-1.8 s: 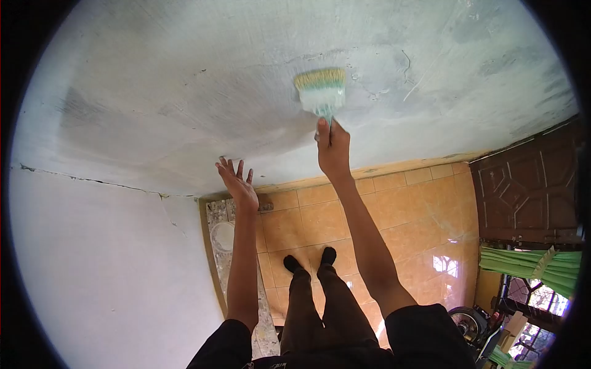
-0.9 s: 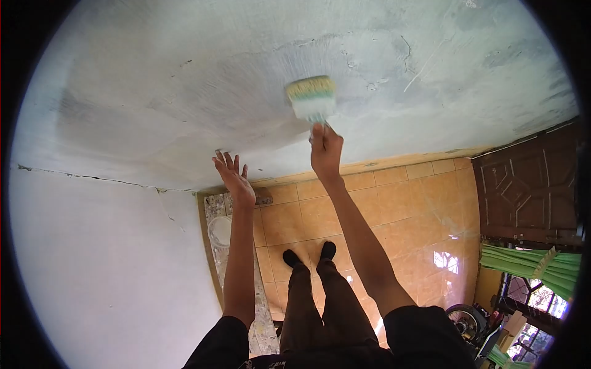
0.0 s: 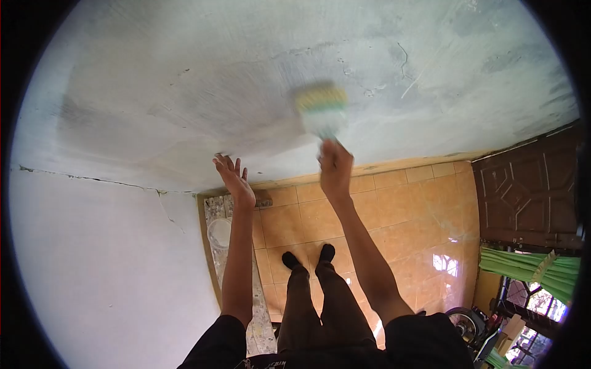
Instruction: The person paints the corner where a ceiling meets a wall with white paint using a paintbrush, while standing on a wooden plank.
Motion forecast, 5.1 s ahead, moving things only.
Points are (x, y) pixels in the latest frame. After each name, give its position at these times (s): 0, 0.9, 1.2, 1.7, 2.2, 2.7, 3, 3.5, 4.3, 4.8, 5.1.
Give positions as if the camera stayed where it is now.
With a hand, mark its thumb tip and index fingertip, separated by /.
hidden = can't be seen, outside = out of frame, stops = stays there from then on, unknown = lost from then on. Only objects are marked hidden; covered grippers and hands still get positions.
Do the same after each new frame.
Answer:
wide green paintbrush: (323, 113) (328, 140) (341, 89) (331, 94) (343, 93) (343, 108) (355, 112) (349, 108) (365, 140) (360, 78) (360, 73)
left hand: (214, 162)/(219, 156) (207, 161)/(219, 152) (209, 164)/(220, 153) (276, 161)/(280, 149) (282, 150)/(288, 140) (281, 148)/(289, 140) (279, 148)/(289, 139) (291, 152)/(293, 143) (296, 148)/(299, 139) (305, 147)/(310, 141) (303, 147)/(309, 141)
right hand: (326, 138)/(323, 156) (328, 153)/(326, 170) (341, 109)/(340, 130) (333, 116)/(333, 135) (343, 113)/(342, 131) (343, 121)/(338, 135) (352, 134)/(345, 147) (351, 129)/(344, 140) (360, 160)/(349, 166) (363, 111)/(361, 114) (358, 101)/(354, 118)

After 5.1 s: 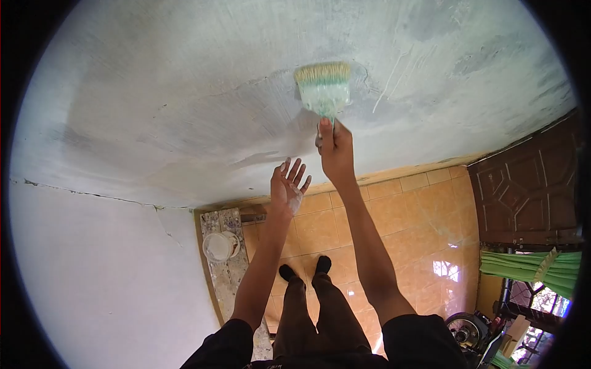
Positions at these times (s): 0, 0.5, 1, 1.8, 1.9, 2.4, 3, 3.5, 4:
wide green paintbrush: (324, 92) (325, 97) (334, 103) (343, 132) (330, 119) (335, 123) (340, 116) (352, 117) (367, 123)
left hand: (282, 165)/(289, 159) (283, 171)/(291, 165) (283, 174)/(291, 167) (283, 161)/(291, 153) (284, 161)/(293, 152) (277, 159)/(291, 152) (279, 168)/(288, 158) (280, 168)/(292, 157) (294, 171)/(303, 162)
right hand: (323, 121)/(321, 137) (331, 119)/(328, 141) (337, 125)/(333, 144) (347, 151)/(339, 167) (336, 138)/(335, 155) (339, 142)/(333, 159) (348, 131)/(350, 151) (355, 135)/(352, 155) (370, 138)/(364, 158)

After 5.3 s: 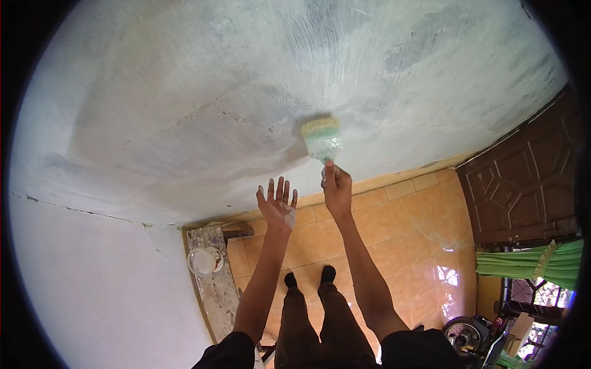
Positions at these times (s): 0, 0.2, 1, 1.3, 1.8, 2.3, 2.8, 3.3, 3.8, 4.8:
wide green paintbrush: (322, 141) (319, 67) (321, 141) (357, 71) (332, 119) (317, 146) (321, 151) (328, 158) (332, 150) (357, 125)
left hand: (259, 185)/(273, 178) (263, 188)/(276, 181) (263, 190)/(277, 181) (272, 190)/(286, 181) (272, 186)/(283, 180) (271, 187)/(284, 182) (262, 180)/(275, 175) (267, 172)/(275, 169) (273, 169)/(281, 165) (275, 170)/(284, 166)
right hand: (327, 157)/(324, 176) (329, 102)/(326, 131) (329, 160)/(325, 179) (356, 99)/(345, 125) (335, 138)/(330, 156) (320, 160)/(319, 176) (324, 164)/(325, 182) (333, 171)/(331, 182) (338, 164)/(337, 180) (360, 141)/(354, 158)

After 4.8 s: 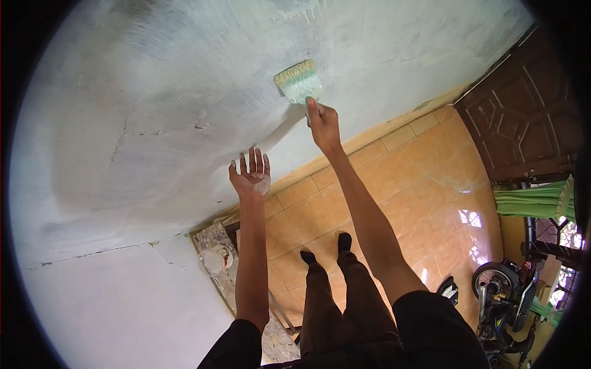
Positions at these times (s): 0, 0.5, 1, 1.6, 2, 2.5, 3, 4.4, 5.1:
wide green paintbrush: (300, 84) (311, 90) (285, 114) (218, 116) (222, 128) (201, 118) (187, 116) (174, 98) (184, 95)
left hand: (232, 160)/(242, 152) (229, 161)/(241, 153) (221, 168)/(236, 158) (193, 195)/(207, 180) (194, 201)/(209, 188) (202, 193)/(220, 182) (203, 192)/(221, 181) (205, 192)/(223, 183) (211, 196)/(228, 188)
right hand: (308, 102)/(310, 121) (314, 103)/(316, 124) (294, 128)/(301, 147) (225, 137)/(241, 162) (232, 149)/(235, 170) (202, 152)/(199, 161) (185, 143)/(182, 158) (177, 136)/(185, 159) (187, 129)/(193, 154)

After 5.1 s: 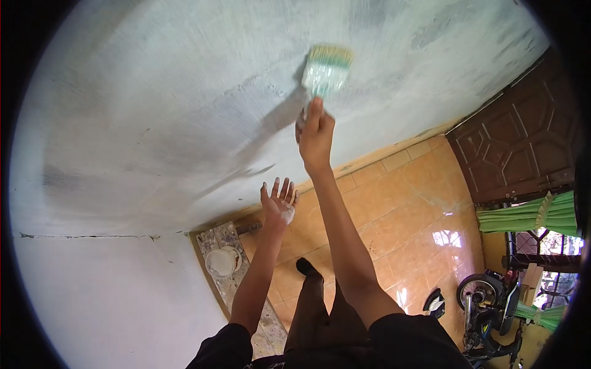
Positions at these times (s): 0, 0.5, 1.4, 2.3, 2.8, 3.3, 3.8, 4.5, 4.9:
wide green paintbrush: (325, 73) (312, 105) (280, 154) (247, 202) (224, 194) (219, 205) (213, 205) (183, 190) (236, 202)
left hand: (264, 182)/(279, 178) (253, 181)/(268, 174) (223, 205)/(232, 196) (204, 221)/(210, 211) (213, 223)/(213, 215) (214, 222)/(215, 214) (178, 217)/(187, 207) (184, 220)/(192, 210) (188, 219)/(195, 209)
right hand: (318, 101)/(307, 126) (315, 127)/(312, 148) (281, 174)/(281, 185) (251, 215)/(253, 226) (230, 211)/(228, 219) (227, 219)/(227, 226) (220, 213)/(221, 219) (197, 208)/(199, 223) (241, 212)/(242, 222)

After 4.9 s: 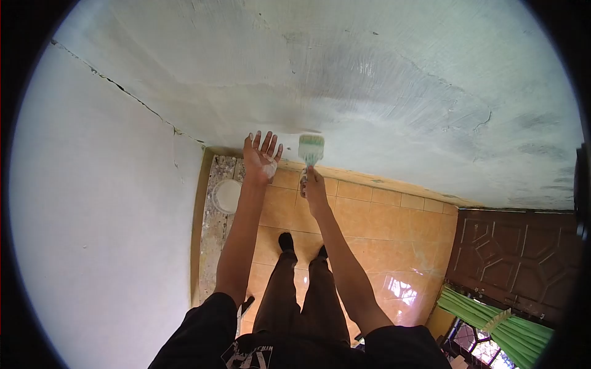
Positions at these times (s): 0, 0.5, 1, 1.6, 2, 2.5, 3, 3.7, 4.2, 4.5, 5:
wide green paintbrush: (311, 150) (345, 90) (327, 138) (331, 148) (359, 108) (310, 151) (328, 85) (367, 107) (337, 152) (391, 119) (355, 157)
left hand: (251, 134)/(260, 129) (248, 135)/(258, 130) (254, 125)/(265, 120) (258, 111)/(272, 112) (246, 104)/(273, 110) (236, 101)/(274, 110) (228, 108)/(274, 111) (231, 110)/(273, 111) (248, 117)/(273, 113) (251, 120)/(273, 114) (283, 129)/(300, 129)
right hand: (311, 162)/(302, 172) (341, 121)/(322, 138) (330, 151)/(320, 162) (332, 163)/(324, 178) (360, 135)/(343, 154) (310, 164)/(304, 177) (324, 111)/(311, 130) (362, 135)/(345, 151) (338, 166)/(331, 178) (387, 144)/(371, 159) (355, 169)/(348, 181)

